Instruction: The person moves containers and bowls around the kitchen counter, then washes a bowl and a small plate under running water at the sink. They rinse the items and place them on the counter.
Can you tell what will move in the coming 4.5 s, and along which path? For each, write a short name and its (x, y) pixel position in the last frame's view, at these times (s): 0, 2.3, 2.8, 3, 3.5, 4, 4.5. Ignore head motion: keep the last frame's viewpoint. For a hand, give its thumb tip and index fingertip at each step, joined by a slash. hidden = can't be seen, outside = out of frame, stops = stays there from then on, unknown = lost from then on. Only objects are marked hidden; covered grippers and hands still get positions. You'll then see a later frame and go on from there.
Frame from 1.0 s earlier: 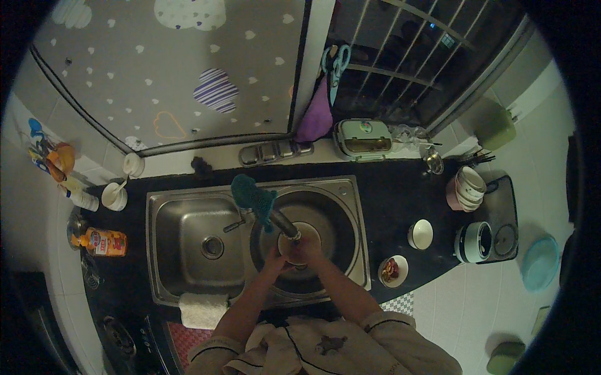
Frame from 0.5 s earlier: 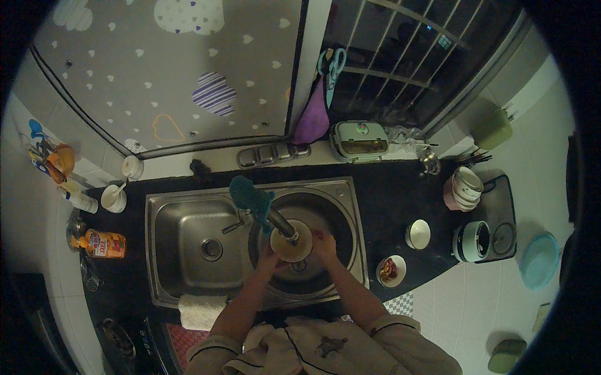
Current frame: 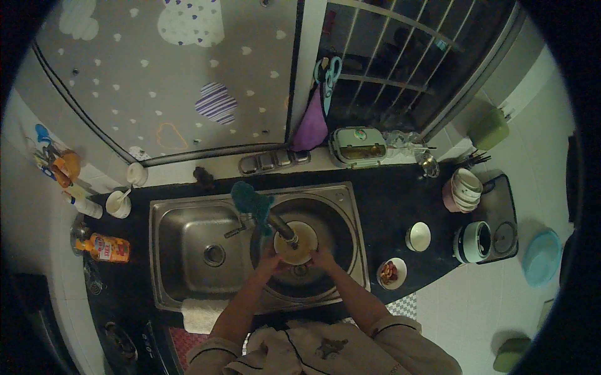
white dark-rimmed bowl of yellow grain: (295, 243) (307, 230) (304, 253) (305, 266) stops
left hand: (287, 254)/(280, 238) (227, 233)/(233, 230) (285, 270)/(281, 256) (293, 276)/(289, 261) stops
right hand: (311, 251)/(311, 253) (317, 240)/(318, 243) (319, 260)/(319, 259) (322, 272)/(321, 269) (304, 273)/(305, 257) (296, 269)/(296, 261) (299, 269)/(303, 263)

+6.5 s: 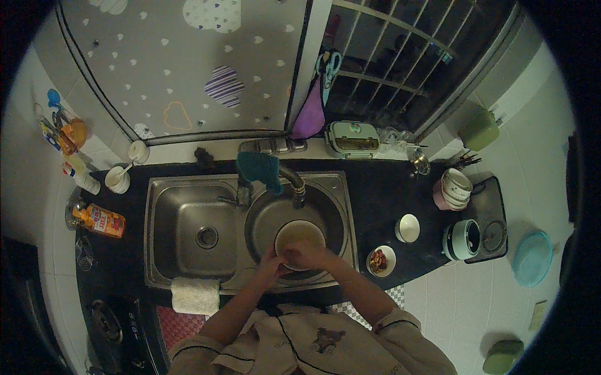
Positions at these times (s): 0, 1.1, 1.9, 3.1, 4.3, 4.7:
white dark-rimmed bowl of yellow grain: (300, 245) (298, 245) (306, 250) (321, 265) (329, 250) (328, 248)
left hand: (285, 260)/(283, 242) (285, 258)/(283, 245) (291, 261)/(289, 248) (298, 265)/(307, 267) (283, 261)/(287, 257) (283, 261)/(287, 258)
right hand: (285, 260)/(283, 252) (290, 256)/(290, 246) (299, 253)/(296, 248) (341, 268)/(337, 258) (346, 249)/(349, 236) (344, 247)/(349, 234)

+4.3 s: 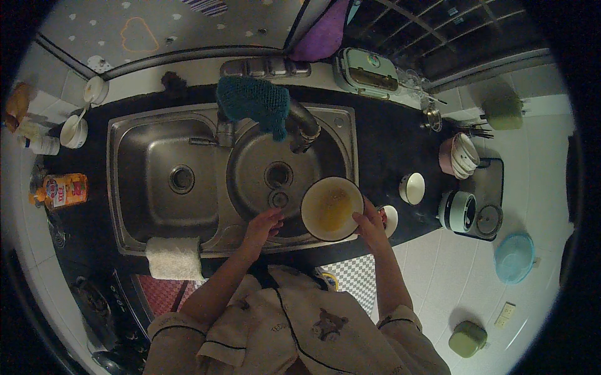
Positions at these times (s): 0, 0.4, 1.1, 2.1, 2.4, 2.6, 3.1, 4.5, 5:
white dark-rimmed bowl of yellow grain: (332, 209) (331, 207) (328, 204) (320, 201) (319, 201) (318, 200) (299, 166) (299, 159) (299, 160)
metal faucet lever: (202, 142) (202, 142) (202, 142) (202, 142) (202, 142) (202, 142) (212, 149) stops
left hand: (275, 217)/(278, 210) (274, 217)/(278, 211) (274, 218)/(278, 213) (305, 216)/(302, 196) (308, 216)/(305, 196) (306, 215)/(303, 193) (214, 171)/(204, 151) stops
right hand: (353, 214)/(356, 194) (351, 210)/(357, 191) (344, 207)/(352, 185) (334, 207)/(345, 183) (335, 205)/(344, 180) (336, 205)/(348, 182) (314, 178)/(315, 169) (314, 171)/(315, 160) (314, 171)/(313, 158)

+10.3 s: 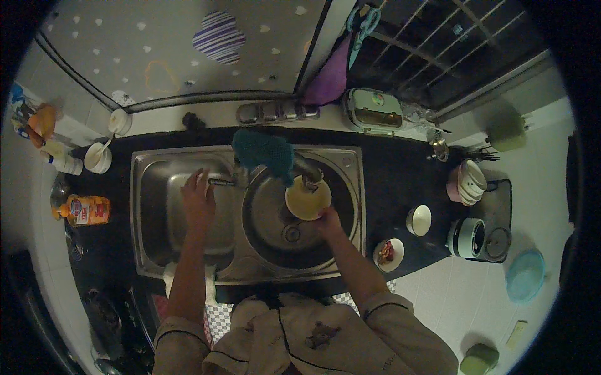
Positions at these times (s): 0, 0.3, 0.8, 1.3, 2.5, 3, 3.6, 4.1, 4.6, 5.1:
white dark-rimmed bowl of yellow grain: (308, 198) (305, 222) (305, 243) (306, 235) (308, 234) stops
left hand: (212, 188)/(207, 172) (266, 231)/(252, 210) (286, 254)/(281, 230) (290, 249)/(284, 227) (293, 245)/(285, 224) (293, 250)/(286, 225) (293, 248)/(285, 224) (293, 249)/(285, 225) (292, 246)/(285, 226) (295, 250)/(287, 227)
right hand: (319, 210)/(314, 197) (321, 234)/(318, 217) (324, 249)/(317, 231) (299, 235)/(307, 218) (291, 247)/(289, 233) (294, 241)/(295, 229) (292, 241)/(295, 224) (302, 238)/(302, 218) (291, 246)/(289, 235) (305, 238)/(304, 233)

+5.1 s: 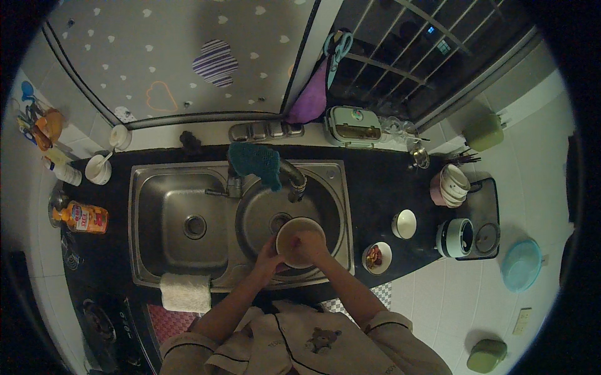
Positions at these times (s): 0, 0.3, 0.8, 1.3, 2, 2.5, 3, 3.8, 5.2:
white dark-rimmed bowl of yellow grain: (300, 243) (300, 242) (300, 242) (300, 243) (311, 257) (317, 253) (316, 252) (317, 247) (313, 245)
left hand: (286, 256)/(278, 236) (286, 257)/(276, 236) (286, 255)/(277, 235) (287, 256)/(280, 237) (293, 269)/(293, 251) (283, 239)/(288, 236) (290, 231)/(297, 230) (291, 242)/(296, 240) (292, 242)/(294, 240)
right hand: (295, 246)/(295, 242) (298, 244)/(293, 240) (299, 246)/(296, 241) (315, 240)/(312, 229) (331, 255)/(327, 243) (336, 257)/(336, 240) (337, 257)/(339, 236) (335, 249)/(339, 230) (325, 249)/(334, 228)

